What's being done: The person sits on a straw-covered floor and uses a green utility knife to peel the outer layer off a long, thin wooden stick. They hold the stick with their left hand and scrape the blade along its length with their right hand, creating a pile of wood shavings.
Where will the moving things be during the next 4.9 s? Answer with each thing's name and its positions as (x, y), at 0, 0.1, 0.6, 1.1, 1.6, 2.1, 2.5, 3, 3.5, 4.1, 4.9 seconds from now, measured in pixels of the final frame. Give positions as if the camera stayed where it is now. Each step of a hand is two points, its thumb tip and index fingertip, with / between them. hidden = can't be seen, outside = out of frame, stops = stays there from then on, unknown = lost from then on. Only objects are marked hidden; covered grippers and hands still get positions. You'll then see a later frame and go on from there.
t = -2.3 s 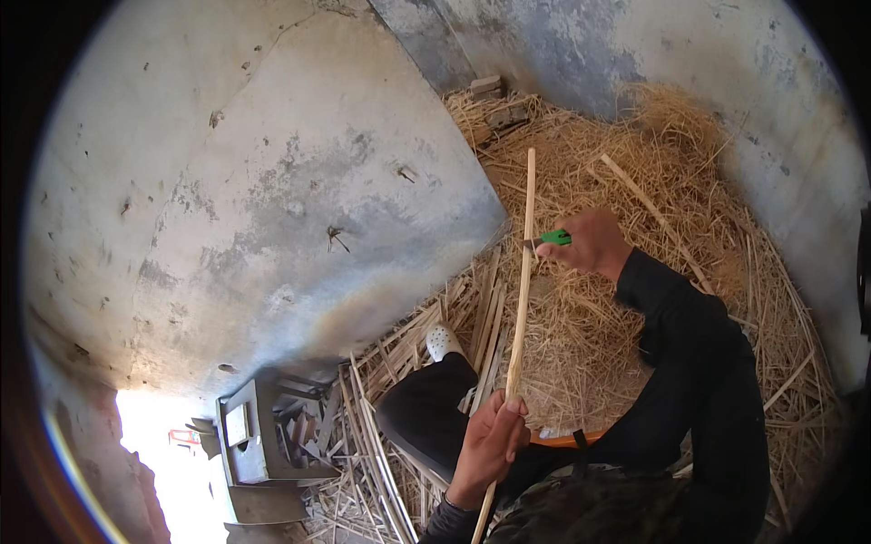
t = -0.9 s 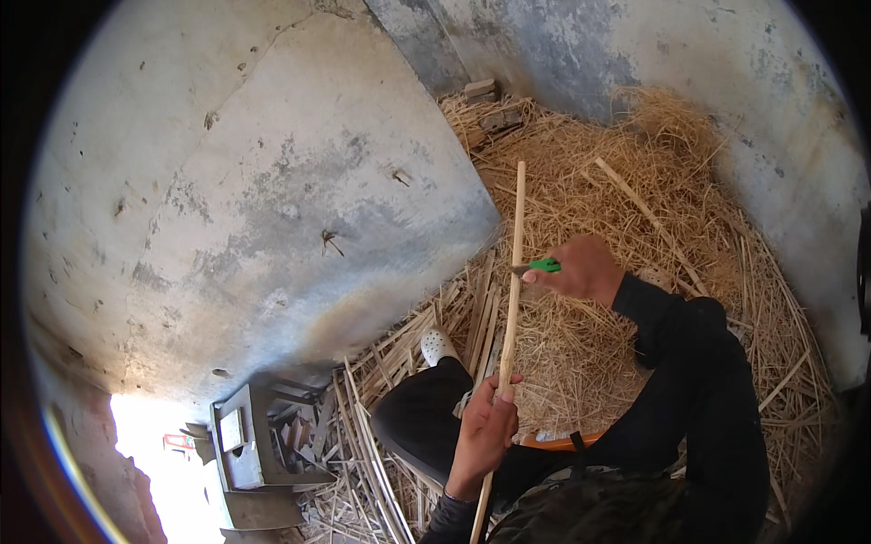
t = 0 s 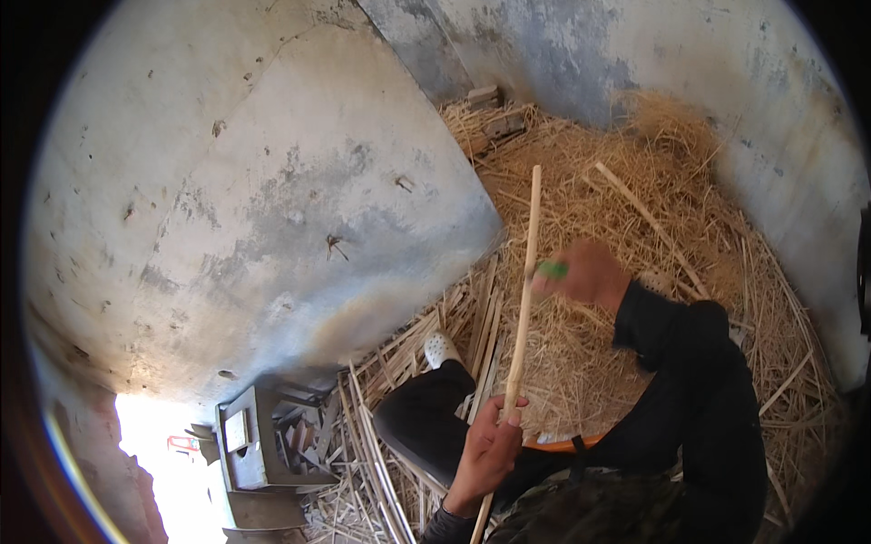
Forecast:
long thin wooden stick: (520, 347) (528, 347) (592, 348) (512, 333) (512, 319) (535, 343) (512, 349) (509, 349) (516, 354) (509, 353) (545, 362)
green utility knife: (550, 269) (565, 233) (559, 246) (553, 260) (534, 311) (577, 215) (560, 257) (533, 316) (545, 269) (529, 328) (524, 338)
left hand: (517, 417)/(523, 406) (523, 419)/(528, 408) (537, 450)/(550, 437) (506, 397)/(515, 381) (509, 402)/(515, 385) (529, 418)/(532, 401) (508, 425)/(512, 405) (511, 414)/(498, 389) (515, 424)/(499, 395) (505, 418)/(497, 384) (515, 446)/(510, 412)
right hand: (536, 302)/(575, 291) (551, 248)/(589, 253) (616, 156)/(639, 185) (532, 302)/(577, 290) (524, 332)/(559, 306) (565, 228)/(599, 226) (609, 163)/(626, 189) (523, 336)/(559, 319) (528, 293)/(571, 284) (518, 359)/(550, 332) (593, 179)/(619, 205)

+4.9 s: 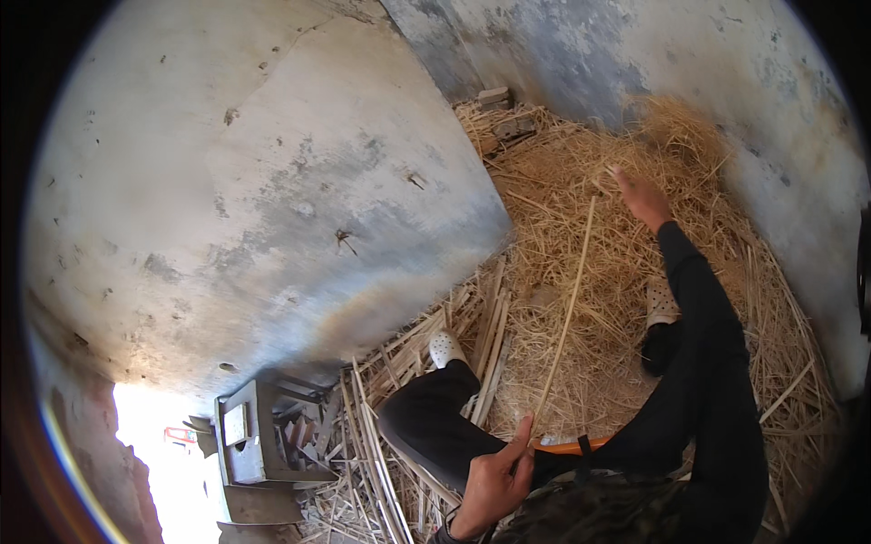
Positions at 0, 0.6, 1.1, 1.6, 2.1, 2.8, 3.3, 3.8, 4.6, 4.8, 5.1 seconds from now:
long thin wooden stick: (557, 362) (517, 344) (530, 356) (547, 355) (544, 349) (520, 354) (520, 359) (522, 355) (499, 371) (514, 361) (519, 360)
green utility knife: (535, 338) (532, 345) (565, 253) (587, 213) (583, 230) (547, 306) (559, 275) (551, 298) (594, 235) (536, 335) (537, 342)
left hand: (524, 446)/(520, 411) (517, 408)/(502, 378) (525, 420)/(513, 388) (534, 440)/(525, 407) (534, 433)/(521, 400) (519, 421)/(504, 391) (512, 439)/(501, 407) (517, 433)/(504, 399) (499, 433)/(497, 406) (516, 422)/(511, 392) (523, 419)/(510, 389)
right hand: (604, 182)/(629, 209) (525, 342)/(559, 319) (547, 278)/(591, 280) (572, 218)/(603, 237) (563, 235)/(602, 249) (536, 336)/(568, 319) (543, 293)/(582, 293) (541, 324)/(580, 297) (572, 237)/(595, 255) (528, 340)/(563, 325) (531, 341)/(573, 326)

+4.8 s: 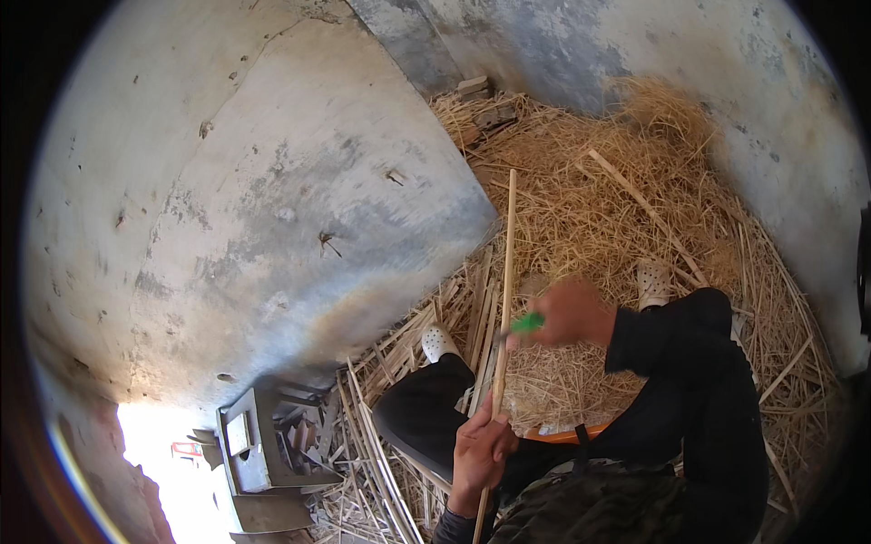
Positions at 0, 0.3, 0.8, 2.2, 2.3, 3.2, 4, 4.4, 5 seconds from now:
long thin wooden stick: (502, 354) (506, 352) (509, 351) (513, 340) (509, 342) (528, 350) (509, 334) (503, 342) (501, 350)
green utility knife: (524, 325) (525, 332) (532, 273) (541, 280) (530, 320) (567, 193) (525, 338) (524, 311) (526, 287)
left hand: (507, 415)/(501, 385) (513, 412)/(500, 382) (514, 417)/(498, 388) (506, 413)/(512, 385) (505, 414)/(508, 386) (517, 440)/(522, 419) (512, 403)/(495, 377) (506, 401)/(497, 374) (508, 411)/(495, 385)
right hand: (515, 331)/(551, 314) (518, 332)/(561, 314) (521, 293)/(565, 287) (527, 302)/(564, 288) (522, 343)/(558, 313) (560, 189)/(599, 202) (515, 332)/(549, 305) (516, 339)/(554, 305) (514, 310)/(556, 284)

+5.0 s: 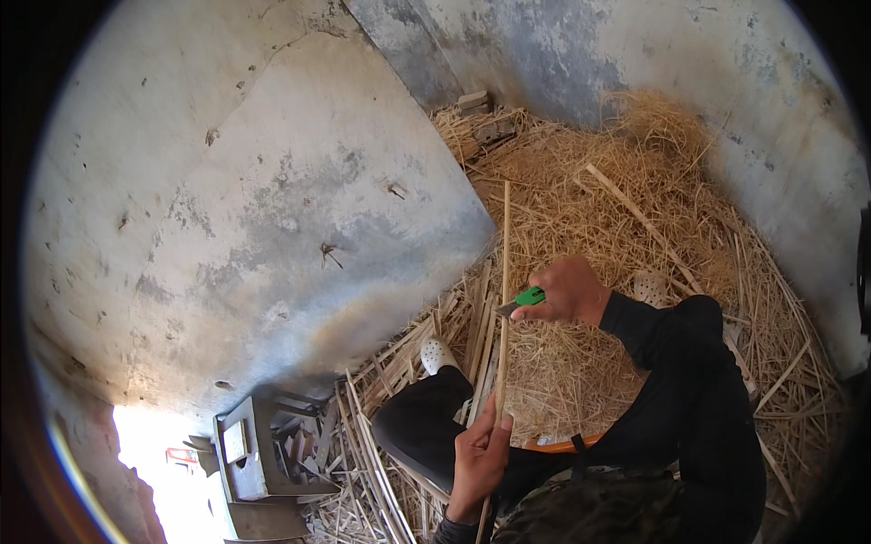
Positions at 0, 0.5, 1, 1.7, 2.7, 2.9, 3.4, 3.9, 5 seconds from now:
long thin wooden stick: (502, 359) (510, 359) (520, 361) (494, 362) (515, 362) (523, 365) (494, 354) (506, 355) (504, 364)
green utility knife: (527, 298) (543, 260) (549, 253) (538, 300) (535, 278) (551, 232) (522, 350) (524, 327) (524, 351)
left hand: (508, 418)/(496, 393) (510, 430)/(498, 404) (516, 444)/(502, 415) (493, 425)/(496, 395) (516, 427)/(509, 398) (519, 443)/(517, 413) (483, 404)/(504, 397) (501, 410)/(507, 420) (496, 410)/(508, 423)
right hand: (515, 320)/(556, 295) (529, 278)/(568, 282) (537, 268)/(571, 271) (526, 320)/(559, 306) (526, 287)/(564, 274) (544, 233)/(580, 240) (515, 351)/(554, 329) (514, 343)/(555, 327) (512, 340)/(553, 324)

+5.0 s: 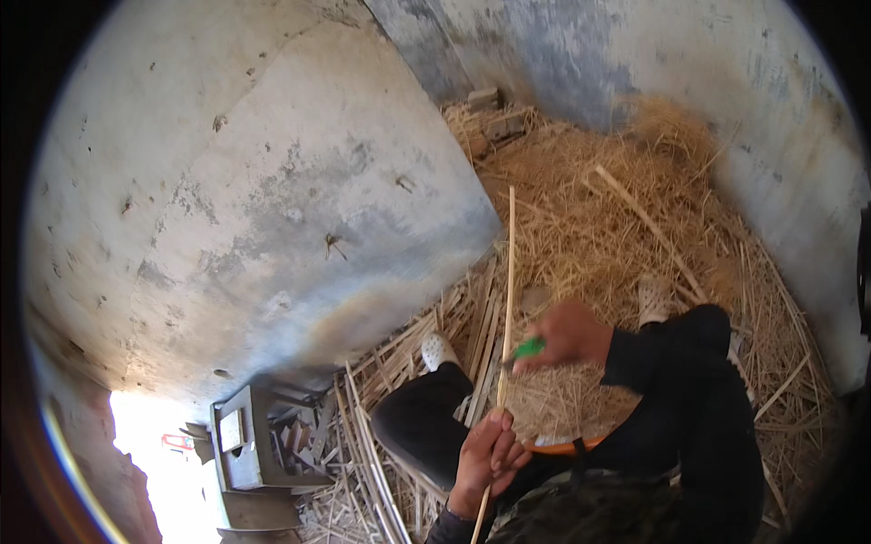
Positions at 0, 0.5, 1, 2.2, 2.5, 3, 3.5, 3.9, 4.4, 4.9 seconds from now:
long thin wooden stick: (505, 362) (512, 369) (498, 360) (509, 354) (520, 359) (526, 368) (497, 361) (512, 358) (508, 362) (524, 367)
green utility knife: (525, 350) (541, 288) (562, 250) (542, 287) (550, 275) (570, 225) (544, 319) (533, 344) (533, 331) (561, 250)
left hand: (495, 408)/(508, 421) (506, 423)/(516, 435) (490, 415)/(505, 427) (500, 415)/(513, 428) (509, 422)/(519, 435) (512, 434)/(523, 446) (491, 416)/(504, 426) (503, 415)/(514, 424) (502, 424)/(513, 434) (511, 431)/(521, 444)
right hand: (514, 338)/(554, 323) (531, 312)/(568, 308) (552, 263)/(586, 269) (530, 308)/(560, 298) (537, 284)/(574, 283) (555, 242)/(593, 249) (533, 317)/(563, 309) (523, 366)/(561, 334) (526, 329)/(558, 320) (538, 282)/(575, 286)

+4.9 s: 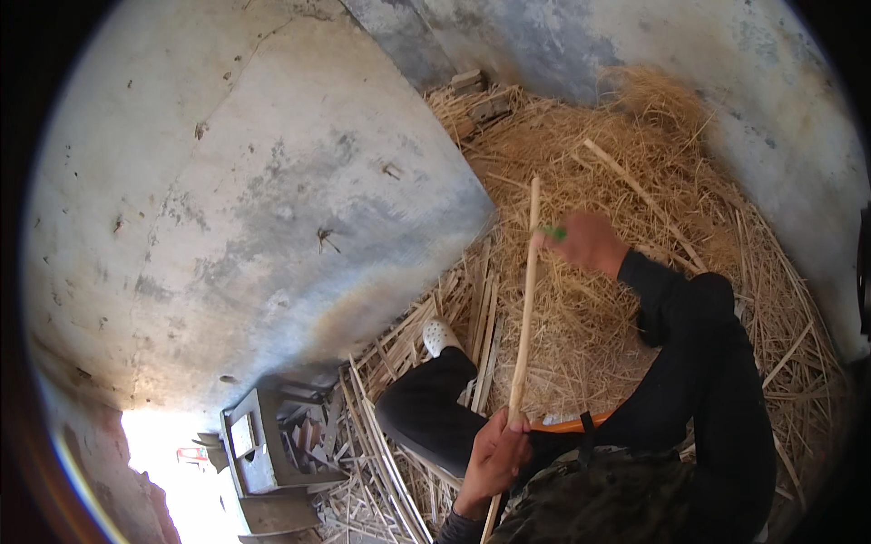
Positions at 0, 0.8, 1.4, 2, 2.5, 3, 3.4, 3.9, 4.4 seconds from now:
long thin wooden stick: (523, 355) (523, 353) (510, 342) (519, 347) (556, 346) (507, 336) (508, 339) (514, 335) (528, 337)
green utility knife: (553, 233) (599, 173) (534, 316) (549, 230) (626, 145) (537, 313) (533, 290) (533, 291) (551, 234)
left hand: (514, 421)/(525, 432) (516, 435)/(528, 431) (507, 409)/(510, 384) (514, 423)/(522, 397) (528, 448)/(530, 422) (503, 395)/(502, 370) (507, 400)/(501, 373) (514, 402)/(510, 372) (522, 416)/(515, 384)
right hand: (531, 267)/(570, 268) (574, 172)/(606, 198) (523, 322)/(560, 302) (538, 257)/(576, 243) (599, 138)/(629, 165) (532, 331)/(561, 303) (524, 312)/(561, 292) (523, 306)/(561, 291) (539, 258)/(577, 245)

